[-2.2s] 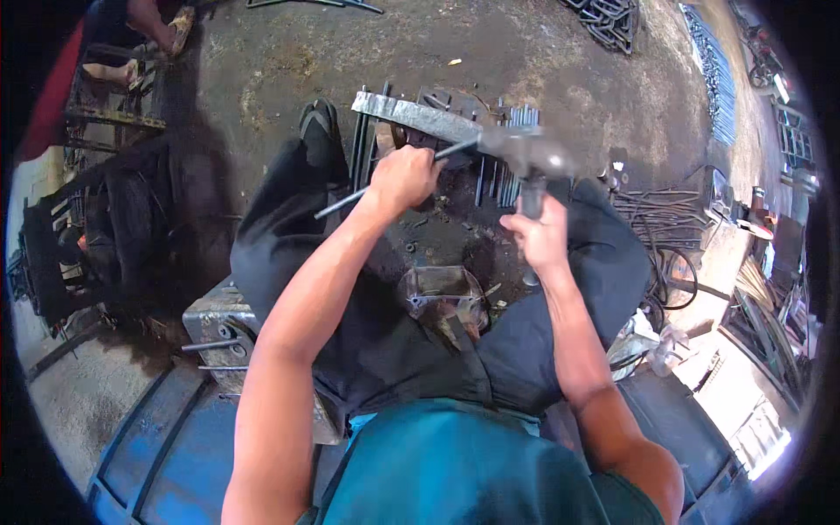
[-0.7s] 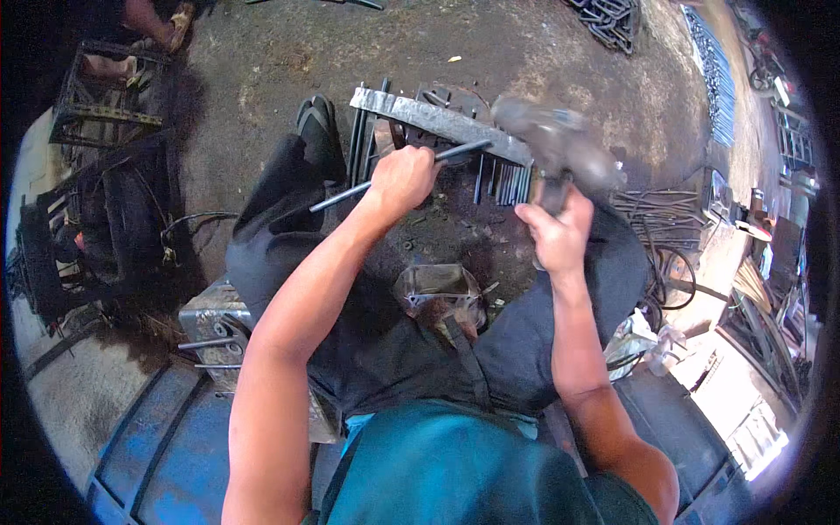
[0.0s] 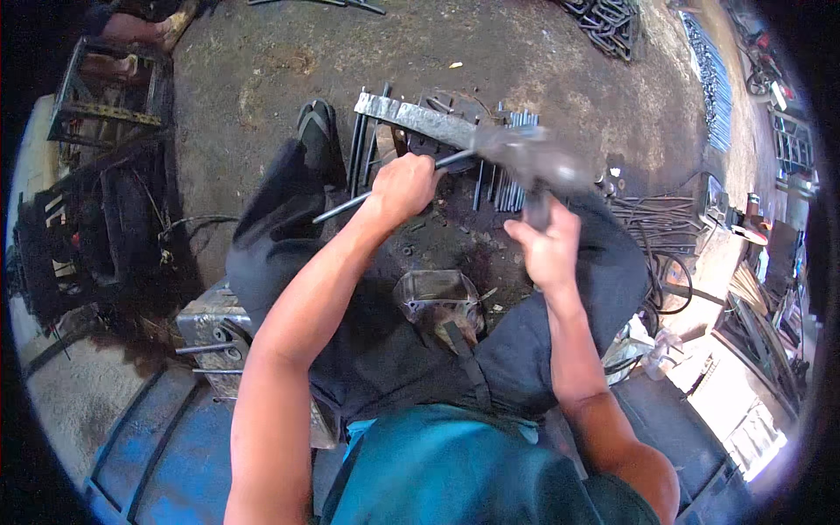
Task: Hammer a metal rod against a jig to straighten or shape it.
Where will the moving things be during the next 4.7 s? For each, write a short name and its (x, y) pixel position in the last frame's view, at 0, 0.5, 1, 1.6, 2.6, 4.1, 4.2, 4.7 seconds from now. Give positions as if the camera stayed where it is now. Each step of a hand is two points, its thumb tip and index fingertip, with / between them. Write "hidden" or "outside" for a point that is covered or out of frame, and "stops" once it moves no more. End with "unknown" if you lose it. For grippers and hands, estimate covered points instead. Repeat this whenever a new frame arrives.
ball-peen hammer with metal handle: (539, 184) (531, 184) (568, 194) (619, 202) (518, 169) (528, 179) stops
straight steel rod: (398, 184) (406, 184) (410, 185) (412, 183) (414, 181) (434, 239) (462, 262) (443, 207)
left hand: (441, 172)/(421, 177) (451, 175)/(425, 183) (457, 170)/(426, 192) (455, 171)/(424, 188) (444, 151)/(432, 188) (446, 246)/(463, 224) (434, 257)/(467, 256) (453, 258)/(448, 203)
right hand: (515, 223)/(524, 208) (514, 219)/(520, 208) (529, 198)/(540, 195) (547, 204)/(564, 203) (514, 201)/(520, 180) (505, 198)/(515, 201) (503, 196)/(512, 199) (501, 192)/(510, 197)

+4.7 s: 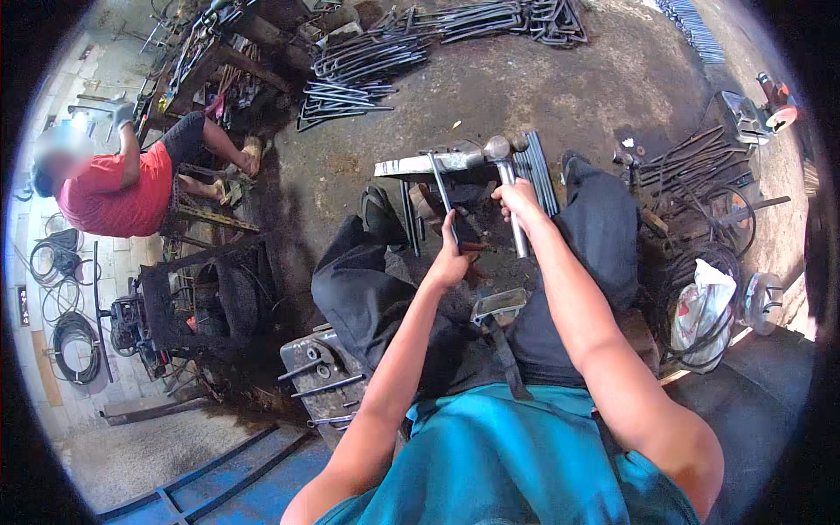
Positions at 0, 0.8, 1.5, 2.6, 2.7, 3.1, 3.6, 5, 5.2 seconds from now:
ball-peen hammer with metal handle: (507, 175) (510, 161) (486, 184) (498, 173) (497, 171) (501, 133) (491, 199) (496, 164) (500, 164)
straight steel rod: (450, 217) (454, 220) (438, 220) (421, 207) (424, 208) stops
left hand: (473, 253)/(454, 213) (463, 229)/(453, 205) (451, 221)/(448, 217) (437, 196)/(433, 209) (438, 193)/(433, 210) (440, 190)/(435, 209) stops
right hand: (495, 192)/(503, 194) (503, 174)/(515, 180) (479, 205)/(491, 206) (484, 192)/(500, 196) (483, 189)/(498, 194) (473, 170)/(492, 167) (490, 221)/(503, 214) (486, 194)/(495, 187) (493, 196)/(502, 189)

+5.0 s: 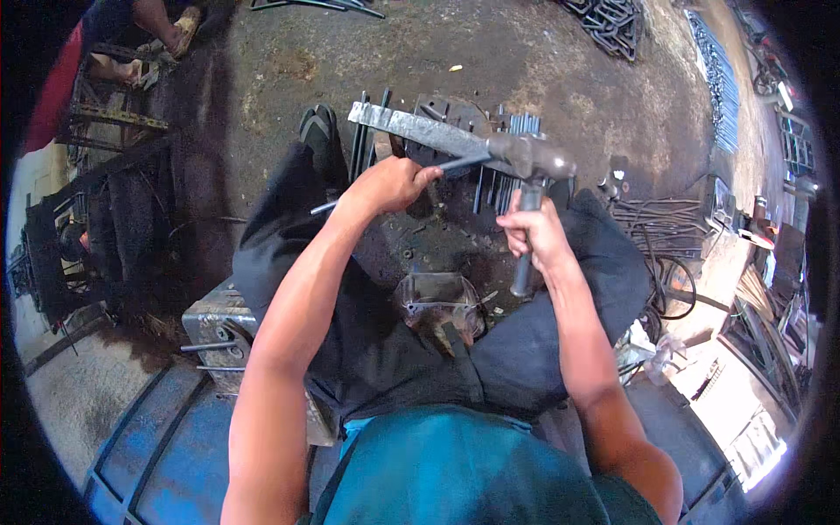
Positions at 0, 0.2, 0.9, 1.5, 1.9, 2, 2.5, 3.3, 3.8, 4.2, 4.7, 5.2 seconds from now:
ball-peen hammer with metal handle: (532, 188) (538, 193) (511, 217) (531, 196) (613, 234) (626, 263) (530, 213) (544, 217) (516, 201) (628, 218) (532, 204) (533, 188)
right hand: (503, 218)/(518, 215) (513, 227)/(527, 224) (495, 247)/(510, 244) (498, 222)/(514, 219) (539, 253)/(563, 251) (539, 250)/(564, 246) (499, 244)/(515, 239) (504, 247)/(522, 243) (497, 233)/(513, 229) (562, 217)/(561, 204) (512, 226)/(529, 228) (509, 213)/(526, 213)

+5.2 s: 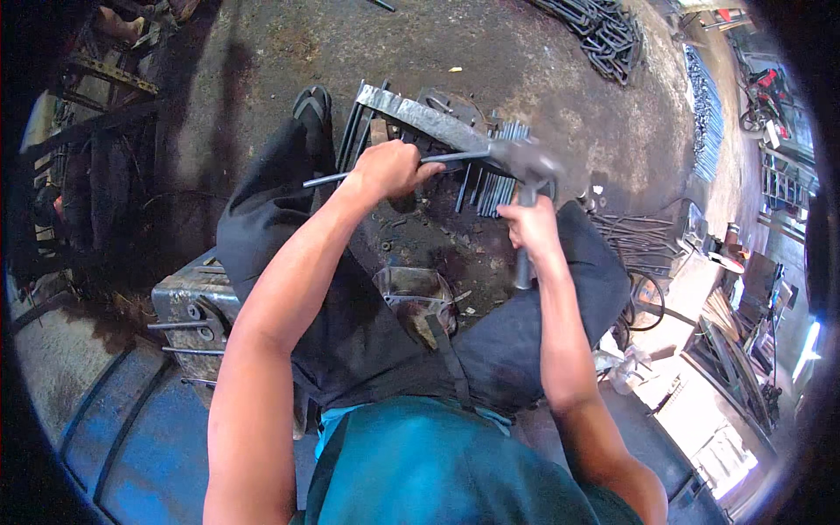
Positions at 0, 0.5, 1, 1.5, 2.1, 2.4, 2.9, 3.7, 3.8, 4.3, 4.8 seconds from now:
ball-peen hammer with metal handle: (529, 188) (674, 207) (530, 184) (556, 185) (710, 223) (522, 191) (752, 224) (671, 161) (762, 216) (504, 230) (598, 158)
left hand: (440, 168)/(404, 173) (443, 163)/(402, 177) (440, 162)/(401, 173) (441, 164)/(407, 168) (439, 162)/(405, 166) (439, 162)/(406, 166) (440, 164)/(406, 169) (443, 167)/(407, 169) (444, 169)/(410, 172) (440, 161)/(410, 169) (440, 149)/(405, 177)
right hand: (504, 209)/(519, 210) (586, 213)/(607, 215) (509, 209)/(524, 211) (516, 204)/(529, 199) (605, 209)/(631, 195) (492, 212)/(506, 208) (641, 211)/(675, 179) (574, 189)/(590, 176) (671, 174)/(694, 171) (486, 250)/(495, 247) (570, 186)/(570, 186)

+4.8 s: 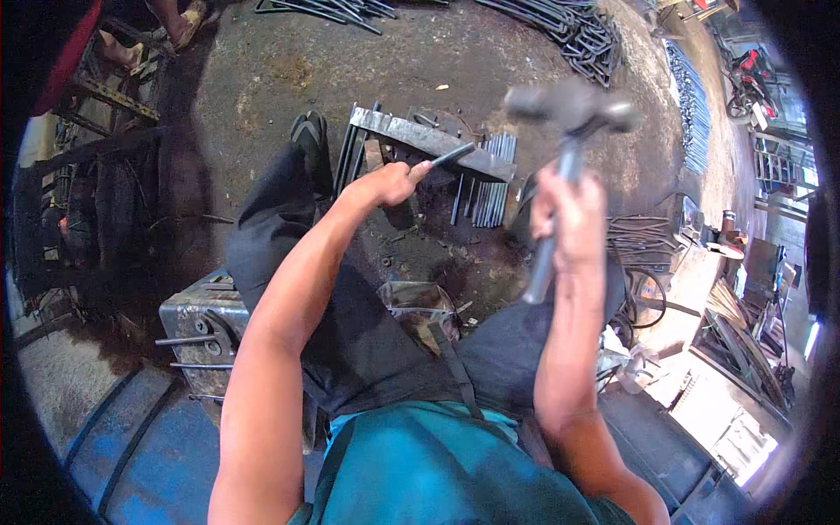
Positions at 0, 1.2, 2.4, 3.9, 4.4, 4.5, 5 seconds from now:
ball-peen hammer with metal handle: (571, 151) (601, 144) (501, 178) (563, 184) (518, 207) (582, 182) (503, 197)
straight steel rod: (399, 181) (401, 187) (390, 172) (398, 185) (394, 180) (394, 180) (382, 162)
left hand: (430, 162)/(399, 192) (433, 169)/(402, 191) (422, 155)/(393, 183) (434, 168)/(401, 191) (427, 159)/(398, 194) (428, 160)/(397, 190) (414, 146)/(390, 167)
right hand: (547, 180)/(548, 181) (543, 141)/(546, 155) (490, 194)/(501, 198) (516, 182)/(523, 192) (491, 222)/(502, 233) (537, 190)/(550, 204) (485, 208)/(496, 199)

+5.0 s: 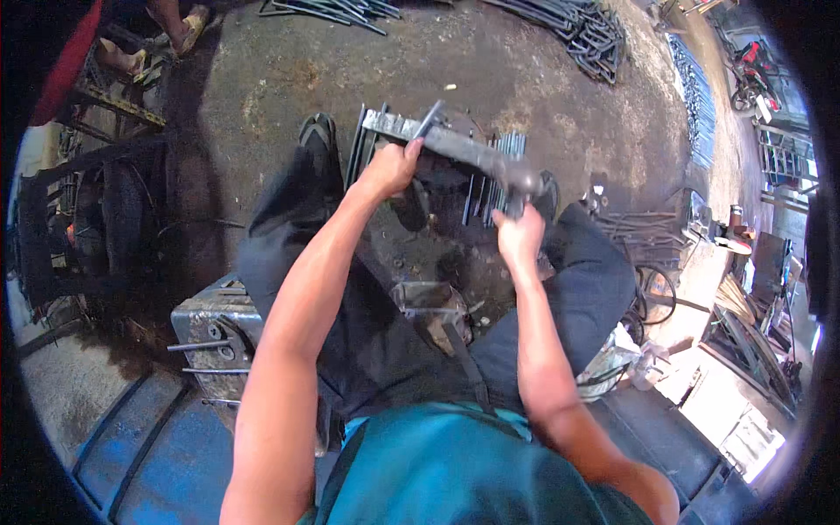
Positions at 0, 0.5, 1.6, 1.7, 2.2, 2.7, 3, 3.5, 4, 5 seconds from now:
ball-peen hammer with metal handle: (516, 197) (634, 150) (599, 161) (565, 171) (554, 177) (574, 171) (519, 181) (532, 179) (515, 185) (531, 181)
straight steel rod: (394, 164) (406, 182) (388, 189) (399, 190) (401, 186) (404, 184) (391, 184) (419, 181) (451, 228) (467, 223)
left hand: (426, 147)/(402, 169) (445, 170)/(413, 185) (443, 190)/(410, 189) (447, 192)/(413, 193) (445, 177)/(412, 185) (451, 176)/(415, 178) (439, 171)/(409, 178) (446, 171)/(425, 184) (467, 200)/(461, 229) (479, 196)/(472, 222)
right hand: (499, 209)/(509, 200) (575, 161)/(590, 178) (558, 169)/(569, 176) (536, 186)/(543, 184) (538, 194)/(543, 199) (548, 190)/(553, 190) (508, 201)/(522, 200) (520, 194)/(531, 197) (496, 199)/(503, 203) (515, 192)/(523, 189)

